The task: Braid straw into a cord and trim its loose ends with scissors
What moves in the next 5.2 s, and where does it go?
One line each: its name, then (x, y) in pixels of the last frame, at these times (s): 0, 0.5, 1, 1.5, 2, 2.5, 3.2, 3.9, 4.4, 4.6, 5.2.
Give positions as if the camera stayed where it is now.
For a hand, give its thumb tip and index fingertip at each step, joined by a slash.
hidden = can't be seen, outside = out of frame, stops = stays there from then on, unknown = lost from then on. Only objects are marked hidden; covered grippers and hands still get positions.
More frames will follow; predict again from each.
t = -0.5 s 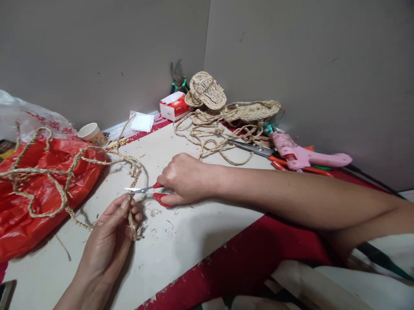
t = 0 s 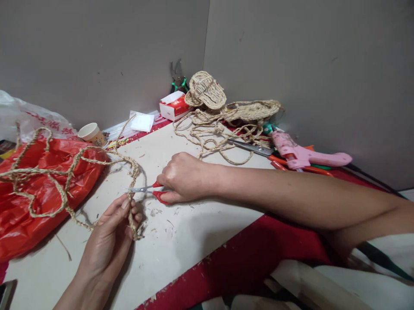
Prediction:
small red-handled scissors: (152, 189) (152, 192) (154, 193) (154, 192) (147, 162) (163, 135) (173, 126) (163, 136) (163, 134) (165, 133) (156, 184)
braided straw cord: (131, 194) (133, 194) (134, 194) (136, 194) (142, 191) (148, 193) (150, 186) (153, 195) (149, 194) (148, 193) (132, 192)
left hand: (134, 202)/(131, 197) (135, 204)/(132, 198) (138, 204)/(135, 199) (137, 203)/(137, 198) (139, 206)/(140, 198) (144, 213)/(144, 205) (152, 217)/(138, 193) (148, 209)/(150, 209) (145, 205)/(152, 203) (145, 206)/(151, 207) (131, 201)/(129, 200)
right hand: (161, 195)/(170, 187) (162, 199)/(172, 191) (164, 199)/(173, 191) (164, 196)/(174, 192) (139, 174)/(151, 189) (157, 133)/(158, 151) (162, 119)/(165, 144) (154, 135)/(161, 160) (153, 136)/(159, 160) (155, 136)/(157, 161) (167, 192)/(185, 188)

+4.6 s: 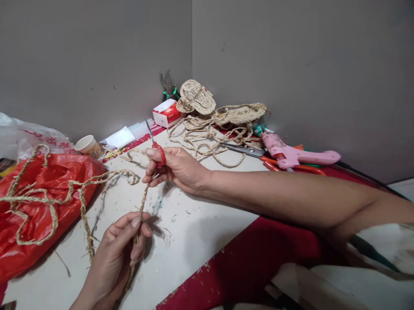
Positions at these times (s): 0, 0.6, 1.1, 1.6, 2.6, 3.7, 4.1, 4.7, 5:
small red-handled scissors: (155, 145) (151, 194) (155, 206) (156, 209) (153, 206) (153, 202) (150, 203) (150, 199) (153, 201)
braided straw cord: (143, 203) (129, 202) (132, 205) (137, 207) (135, 208) (136, 208) (125, 207) stops
left hand: (141, 216)/(148, 217) (128, 212)/(127, 211) (131, 214)/(131, 213) (137, 216)/(133, 217) (134, 215)/(133, 215) (134, 213)/(134, 211) (126, 210)/(132, 212) (123, 211)/(126, 207) (126, 212)/(128, 205)
right hand: (145, 149)/(150, 171) (161, 201)/(180, 195) (165, 214)/(176, 204) (164, 214)/(174, 206) (162, 210)/(173, 206) (164, 208)/(175, 207) (162, 210)/(174, 206) (160, 204)/(171, 198) (161, 207)/(172, 197)

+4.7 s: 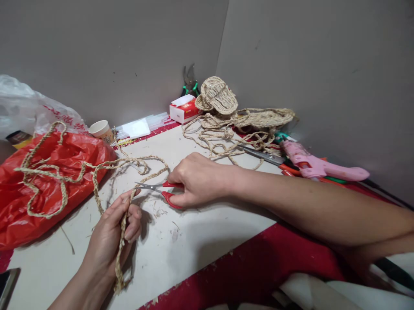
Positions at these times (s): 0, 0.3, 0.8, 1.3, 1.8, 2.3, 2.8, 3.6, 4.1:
braided straw cord: (133, 193) (136, 194) (139, 195) (141, 196) (141, 196) (141, 196) (142, 196) (131, 191) (138, 194)
left hand: (133, 198)/(135, 194) (136, 199)/(137, 193) (141, 203)/(138, 199) (142, 204)/(140, 198) (142, 204)/(138, 198) (144, 204)/(140, 199) (144, 205)/(139, 199) (132, 203)/(130, 196) (137, 200)/(136, 201)

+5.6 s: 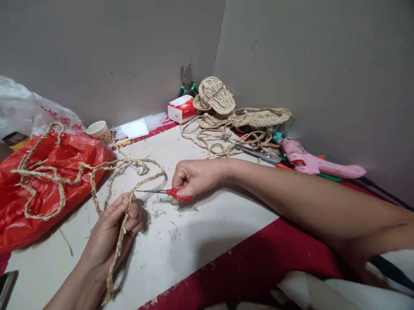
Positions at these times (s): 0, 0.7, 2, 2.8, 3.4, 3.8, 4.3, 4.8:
small red-handled scissors: (167, 192) (168, 193) (159, 193) (160, 191) (162, 156) (173, 137) (171, 139) (166, 144)
braided straw cord: (132, 194) (136, 194) (132, 193) (132, 192) (142, 191) (153, 189) (152, 189) (156, 192)
left hand: (134, 203)/(128, 208) (133, 197)/(136, 200) (135, 198)/(134, 196) (133, 199)/(134, 193) (138, 199)/(142, 194) (149, 206)/(151, 200) (148, 203)/(151, 196) (159, 211)/(154, 207)
right hand: (172, 206)/(193, 194) (175, 212)/(196, 194) (166, 202)/(177, 192) (167, 196)/(178, 196) (150, 162)/(157, 178) (162, 142)/(164, 155) (157, 144)/(163, 158) (154, 151)/(159, 166)

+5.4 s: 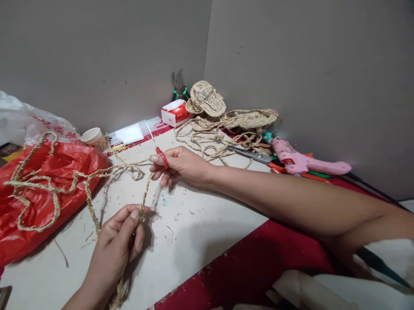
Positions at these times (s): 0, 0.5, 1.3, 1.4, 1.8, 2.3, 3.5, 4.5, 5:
small red-handled scissors: (158, 149) (155, 190) (156, 197) (157, 197) (156, 198) (156, 196) (157, 198) stops
braided straw cord: (144, 198) (131, 196) (134, 198) stops
left hand: (140, 208)/(149, 213) (129, 203)/(138, 202) (133, 204)/(139, 207) (133, 204)/(138, 209) (133, 204)/(140, 207) (133, 203)/(143, 203) (135, 206)/(134, 202) (138, 209)/(134, 207) (137, 209)/(134, 206)
right hand: (146, 158)/(152, 172) (165, 199)/(180, 195) (166, 202)/(175, 195) (166, 203)/(175, 195) (166, 203)/(176, 197) (166, 198)/(175, 196) (166, 205)/(175, 192) (166, 208)/(176, 200) (166, 208)/(176, 200)

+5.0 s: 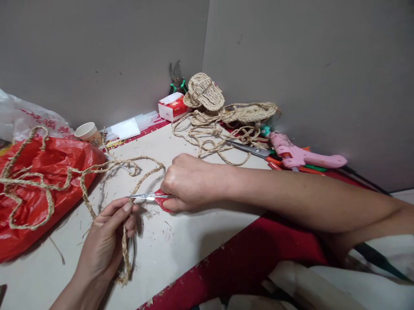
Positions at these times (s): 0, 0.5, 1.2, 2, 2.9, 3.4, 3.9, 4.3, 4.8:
small red-handled scissors: (154, 197) (153, 197) (152, 192) (154, 195) (145, 163) (156, 142) (153, 148) (151, 153) (153, 190)
left hand: (134, 205)/(131, 202) (135, 205)/(131, 203) (131, 202)/(131, 200) (132, 203)/(130, 202) (136, 206)/(135, 200) (139, 206)/(136, 197) (137, 213)/(134, 203) (132, 202)/(139, 204) (127, 199)/(132, 198)
right hand: (163, 203)/(173, 195) (161, 204)/(173, 198) (160, 200)/(173, 193) (163, 202)/(174, 194) (138, 181)/(151, 189) (145, 150)/(147, 167) (140, 159)/(145, 176) (142, 170)/(153, 180) (162, 197)/(175, 191)

